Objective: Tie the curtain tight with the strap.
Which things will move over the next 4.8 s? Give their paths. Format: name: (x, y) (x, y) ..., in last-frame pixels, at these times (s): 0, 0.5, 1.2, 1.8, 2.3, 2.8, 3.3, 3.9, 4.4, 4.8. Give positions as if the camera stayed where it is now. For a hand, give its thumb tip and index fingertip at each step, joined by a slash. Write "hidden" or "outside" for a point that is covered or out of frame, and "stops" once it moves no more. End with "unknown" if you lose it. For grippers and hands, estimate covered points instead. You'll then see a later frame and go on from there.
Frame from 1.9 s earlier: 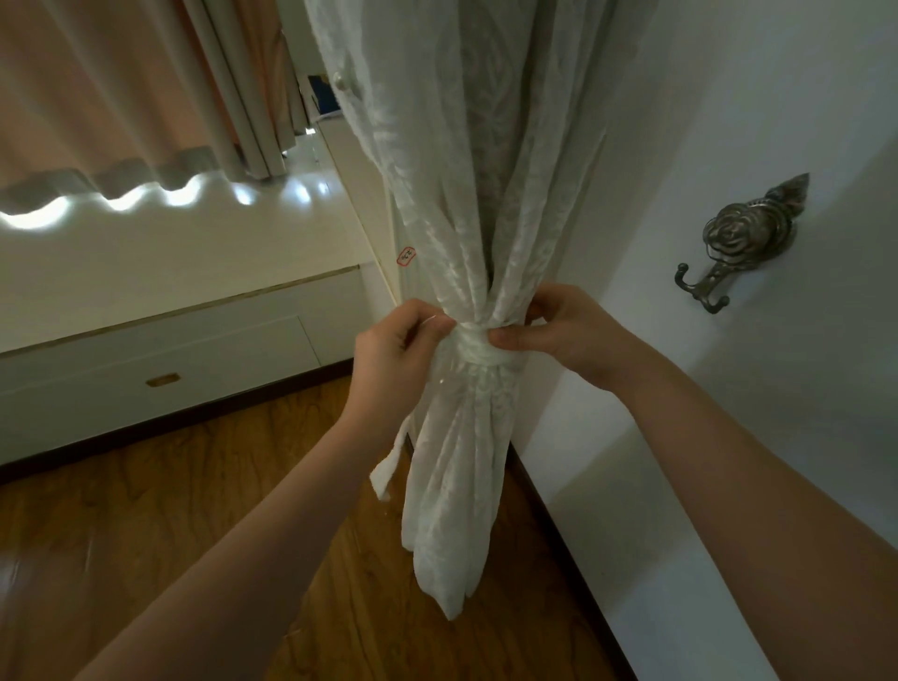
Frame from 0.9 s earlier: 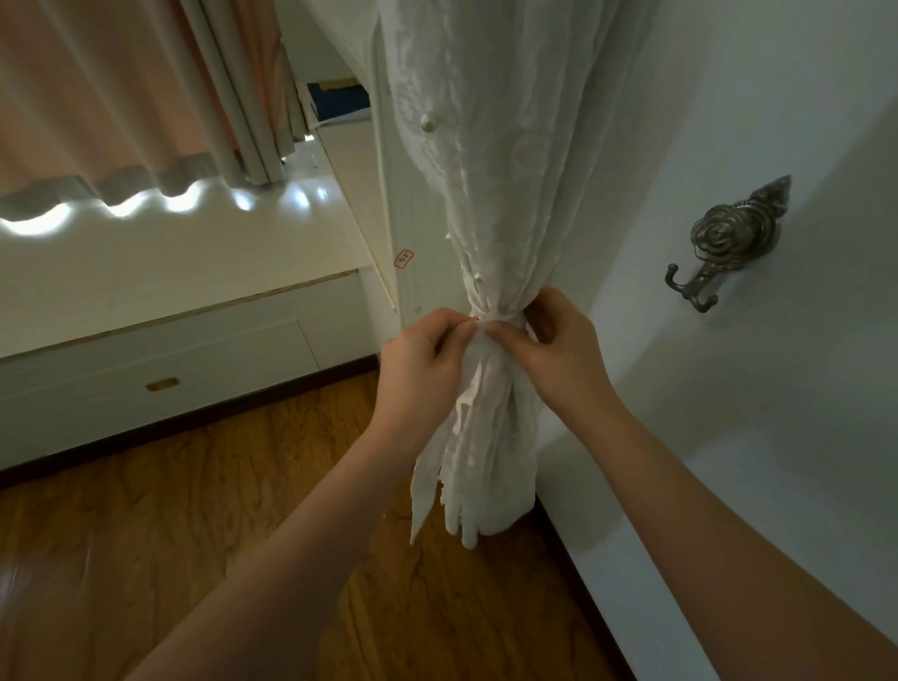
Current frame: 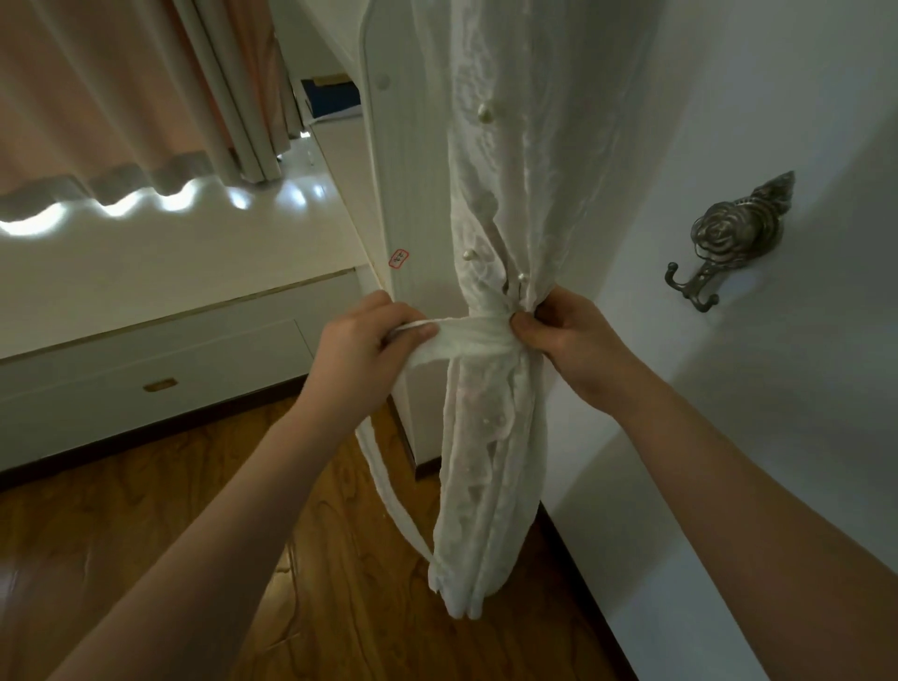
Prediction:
white lace curtain: (516, 225) (507, 226) (496, 219) (438, 221) (438, 220) (443, 222) stops
white fabric curtain strap: (470, 337) (490, 337) (458, 332) (447, 324) (457, 341) (449, 340) (473, 355) (464, 344) (438, 321) (427, 320)
left hand: (425, 323)/(427, 324) (459, 317)/(467, 311) (425, 310)/(417, 283) (470, 328)/(449, 283) (467, 307)/(460, 286) (465, 312)/(461, 290) (474, 322)/(455, 271) (460, 317)/(434, 260) (440, 313)/(442, 276) (386, 309)/(395, 292)
right hand: (508, 318)/(494, 290) (504, 312)/(505, 319) (460, 309)/(493, 302) (481, 321)/(468, 316) (508, 337)/(507, 306) (460, 327)/(474, 332) (482, 333)/(479, 345) (466, 345)/(479, 362) (425, 326)/(472, 351) (429, 322)/(466, 348)

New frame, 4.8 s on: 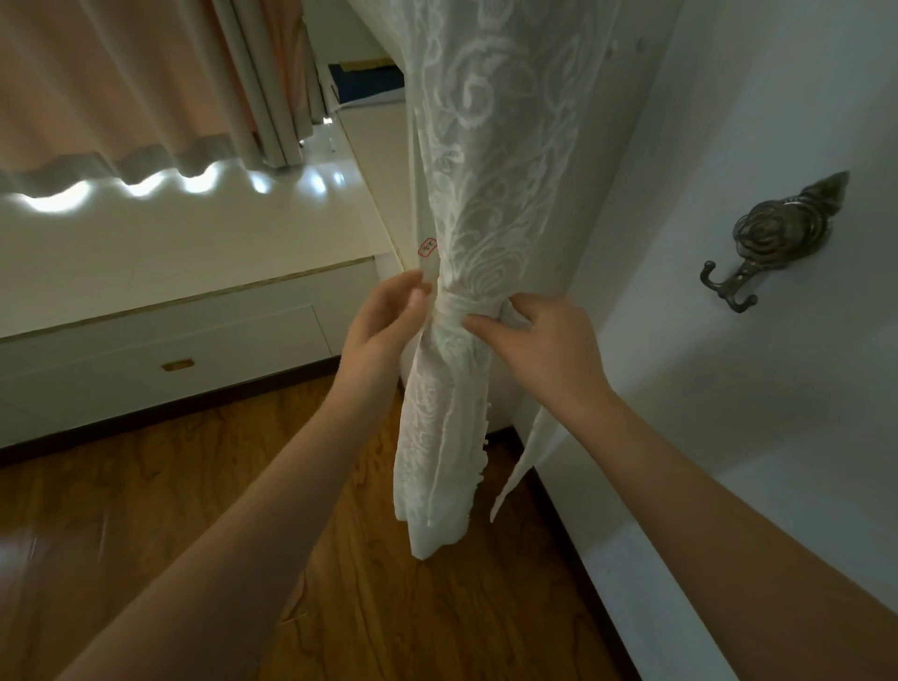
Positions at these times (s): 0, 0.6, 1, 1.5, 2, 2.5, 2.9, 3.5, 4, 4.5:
white lace curtain: (488, 211) (506, 209) (492, 210) (453, 211) (439, 219) (433, 221) (442, 223) (446, 227) (425, 225) (429, 225)
white fabric curtain strap: (463, 309) (465, 318) (460, 313) (458, 318) (444, 343) (447, 359) (451, 359) (448, 359) (444, 383) (463, 381)
left hand: (424, 296)/(430, 279) (467, 358)/(469, 367) (473, 327)/(517, 341) (438, 326)/(490, 338) (482, 356)/(490, 333) (477, 368)/(484, 338) (482, 367)/(492, 340) (480, 367)/(489, 345) (461, 360)/(471, 339) (469, 361)/(481, 353)
right hand: (466, 311)/(500, 338) (477, 308)/(530, 343) (467, 310)/(498, 345) (526, 354)/(524, 352) (439, 443)/(485, 387) (503, 443)/(522, 459) (511, 425)/(496, 426) (498, 443)/(493, 429) (527, 434)/(528, 431) (502, 394)/(501, 359)

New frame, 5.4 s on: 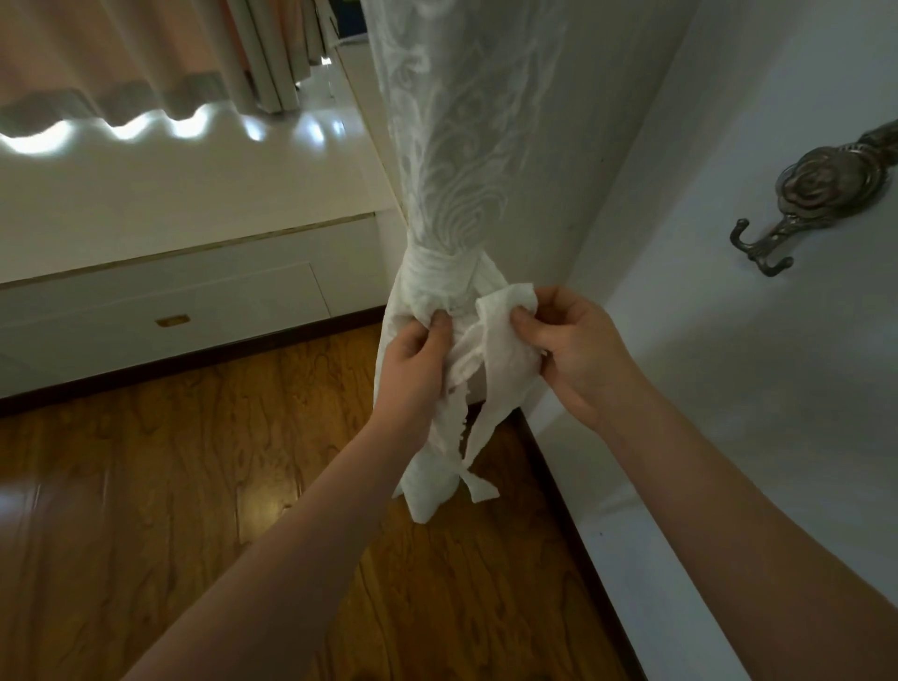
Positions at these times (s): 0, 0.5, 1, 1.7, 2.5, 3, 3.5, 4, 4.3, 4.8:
white lace curtain: (460, 171) (511, 173) (533, 173) (522, 175) (545, 178) (512, 178) (512, 177) (490, 178) (444, 163) (464, 170)
white fabric curtain strap: (480, 323) (484, 320) (491, 302) (494, 315) (497, 322) (495, 335) (494, 337) (480, 327) (453, 313) (460, 319)
left hand: (446, 308)/(462, 334) (472, 320)/(469, 334) (494, 333)/(490, 331) (495, 346)/(485, 315) (486, 324)/(493, 314) (473, 301)/(494, 311) (486, 317)/(495, 340) (479, 321)/(487, 344) (437, 300)/(453, 305) (463, 315)/(465, 342)
right hand: (505, 315)/(506, 304) (491, 318)/(495, 323) (502, 315)/(515, 313) (513, 335)/(496, 333) (528, 347)/(512, 343) (531, 383)/(538, 396) (507, 356)/(498, 351) (491, 335)/(487, 344) (569, 350)/(570, 368) (475, 324)/(470, 340)

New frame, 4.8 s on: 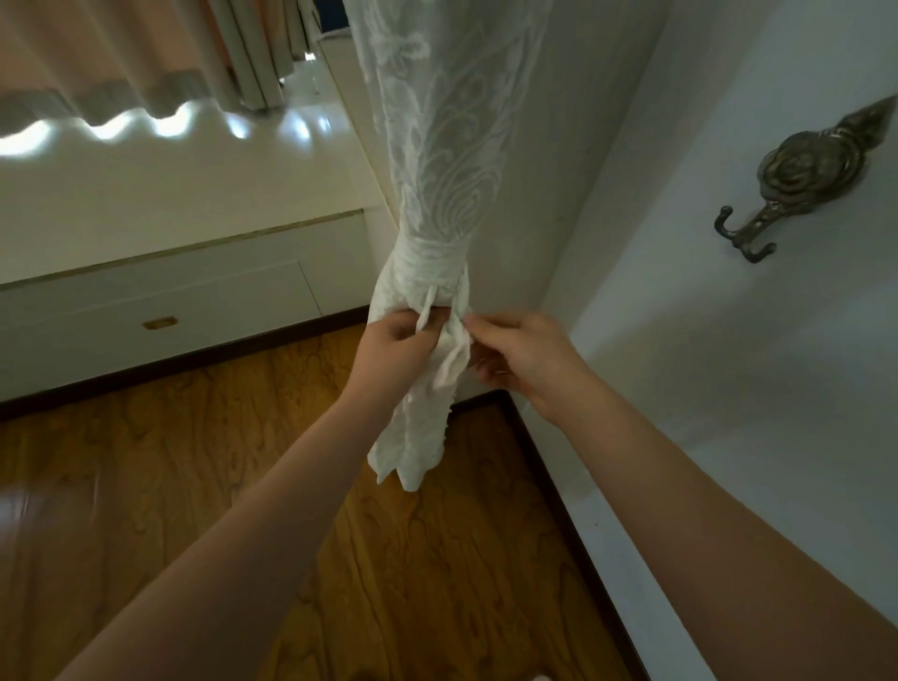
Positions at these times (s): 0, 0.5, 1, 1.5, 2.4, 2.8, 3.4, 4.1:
white lace curtain: (446, 160) (420, 154) (441, 172) (440, 175) (472, 143) (452, 165) (448, 182) (451, 155)
white fabric curtain strap: (446, 312) (432, 308) (440, 323) (434, 322) (458, 310) (455, 323) (458, 331) (460, 303)
left hand: (449, 308)/(453, 335) (412, 313)/(431, 318) (424, 335)/(440, 339) (430, 343)/(443, 350) (394, 353)/(407, 371) (380, 357)/(404, 397) (452, 359)/(474, 386) (444, 338)/(483, 358)
right hand: (462, 316)/(457, 333) (577, 403)/(573, 404) (469, 335)/(472, 350) (444, 362)/(453, 313) (550, 238)/(556, 247) (535, 299)/(527, 299) (497, 304)/(482, 298) (498, 280)/(495, 290)

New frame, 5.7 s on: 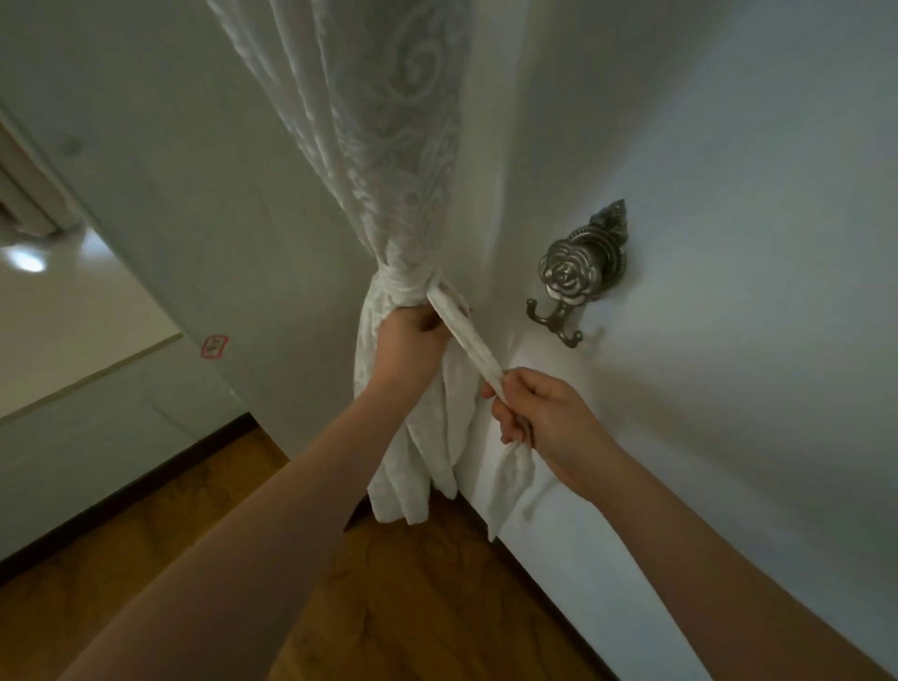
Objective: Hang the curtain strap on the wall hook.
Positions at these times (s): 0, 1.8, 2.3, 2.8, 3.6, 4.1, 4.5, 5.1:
white lace curtain: (400, 183) (449, 182) (413, 186) (425, 200) (437, 196) (448, 200) (451, 208) (458, 212)
white fabric curtain strap: (442, 302) (498, 346) (485, 347) (496, 349) (507, 329) (520, 328) (526, 333) (531, 332)
right hand: (501, 376)/(476, 396) (553, 342)/(537, 369) (532, 371)/(527, 394) (571, 438)/(555, 460) (576, 359)/(560, 391) (535, 413)/(510, 439) (511, 406)/(485, 434) (530, 416)/(530, 418)

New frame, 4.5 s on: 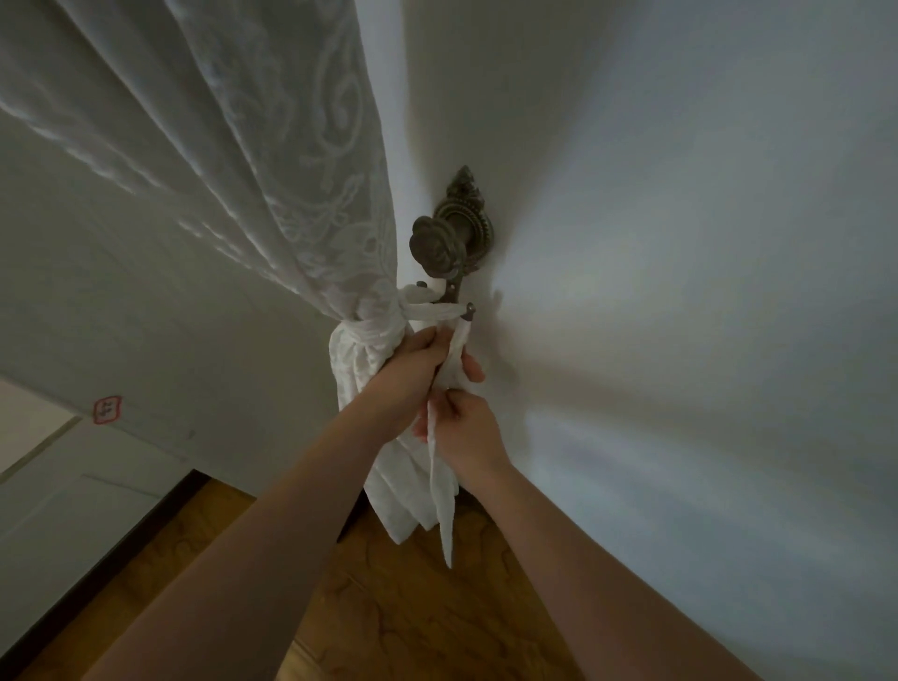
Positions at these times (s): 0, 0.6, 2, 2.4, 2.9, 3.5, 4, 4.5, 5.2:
white lace curtain: (320, 208) (329, 210) (338, 203) (338, 205) (337, 202) (340, 206) stops
white fabric curtain strap: (432, 315) (436, 312) (441, 315) (441, 316) (445, 344) (439, 348) (440, 324) (440, 347) (442, 364)
left hand: (448, 327)/(467, 357) (456, 336)/(470, 351) (449, 334)/(458, 370) (452, 339)/(455, 379) (442, 369)/(443, 367) (443, 380)/(437, 384) (439, 384)/(436, 384) (427, 367)/(426, 374) (428, 364)/(434, 367)
right hand: (437, 388)/(419, 422) (455, 393)/(457, 395) (446, 431)/(451, 425) (464, 419)/(458, 447) (516, 444)/(506, 465) (447, 355)/(457, 346) (445, 354)/(455, 374) (453, 354)/(429, 342) (454, 378)/(442, 367)

